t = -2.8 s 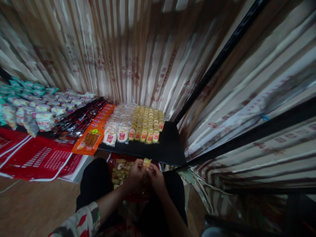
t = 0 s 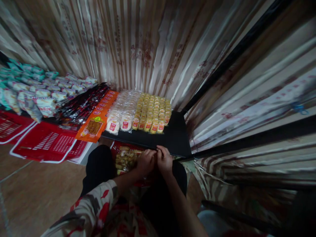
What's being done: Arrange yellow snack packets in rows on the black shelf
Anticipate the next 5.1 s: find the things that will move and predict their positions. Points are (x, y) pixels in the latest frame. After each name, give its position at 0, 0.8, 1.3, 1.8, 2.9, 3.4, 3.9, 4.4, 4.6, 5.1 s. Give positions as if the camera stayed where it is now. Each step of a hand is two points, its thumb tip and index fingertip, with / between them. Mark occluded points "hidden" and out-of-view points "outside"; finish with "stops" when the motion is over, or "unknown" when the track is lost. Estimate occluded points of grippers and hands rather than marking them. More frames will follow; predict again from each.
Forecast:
yellow snack packet with red label: hidden hidden (150, 159) (154, 162) (164, 159) (171, 149) (176, 132) (171, 123) stops
right hand: (160, 151)/(156, 147) (153, 161)/(152, 155) (158, 163)/(157, 157) (162, 165)/(163, 161) (172, 159)/(173, 156) (177, 150)/(178, 146) (178, 134)/(179, 130) (172, 126)/(173, 121) (170, 125)/(172, 121) (169, 125)/(170, 125)

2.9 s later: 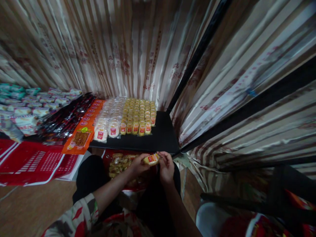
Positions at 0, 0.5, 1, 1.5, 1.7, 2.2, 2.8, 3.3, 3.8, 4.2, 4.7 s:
yellow snack packet with red label: (152, 159) (157, 147) (162, 131) (156, 123) (156, 122) (155, 122) stops
left hand: (153, 167)/(152, 157) (155, 151)/(154, 146) (158, 141)/(158, 134) (158, 133)/(156, 128) (158, 133)/(155, 128) (158, 130)/(156, 126) (157, 132)/(156, 127) (149, 150)/(154, 149) (146, 173)/(146, 172) (138, 166)/(140, 164) (135, 157)/(136, 155)
right hand: (159, 157)/(161, 154) (163, 147)/(165, 143) (163, 132)/(165, 129) (158, 125)/(159, 121) (156, 125)/(158, 120) (155, 125)/(156, 125) (156, 127)/(156, 125) (157, 141)/(157, 138) (147, 171)/(143, 165) (152, 166)/(147, 161) (145, 168)/(144, 159)

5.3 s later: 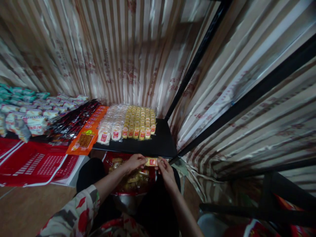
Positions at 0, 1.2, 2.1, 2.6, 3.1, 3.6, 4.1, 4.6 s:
yellow snack packet with red label: (152, 162) (156, 131) (154, 132) stops
left hand: (150, 160)/(147, 162) (153, 145)/(155, 138) (151, 146)/(154, 138) (151, 144)/(154, 138) (149, 147)/(153, 141) (141, 168)/(145, 164) (144, 168)/(145, 164) (146, 165)/(144, 161)
right hand: (158, 160)/(158, 157) (157, 134)/(159, 127) (154, 134)/(156, 130) (153, 135)/(155, 129) (153, 135)/(157, 131) (146, 165)/(145, 165) (145, 166)/(144, 165) unknown

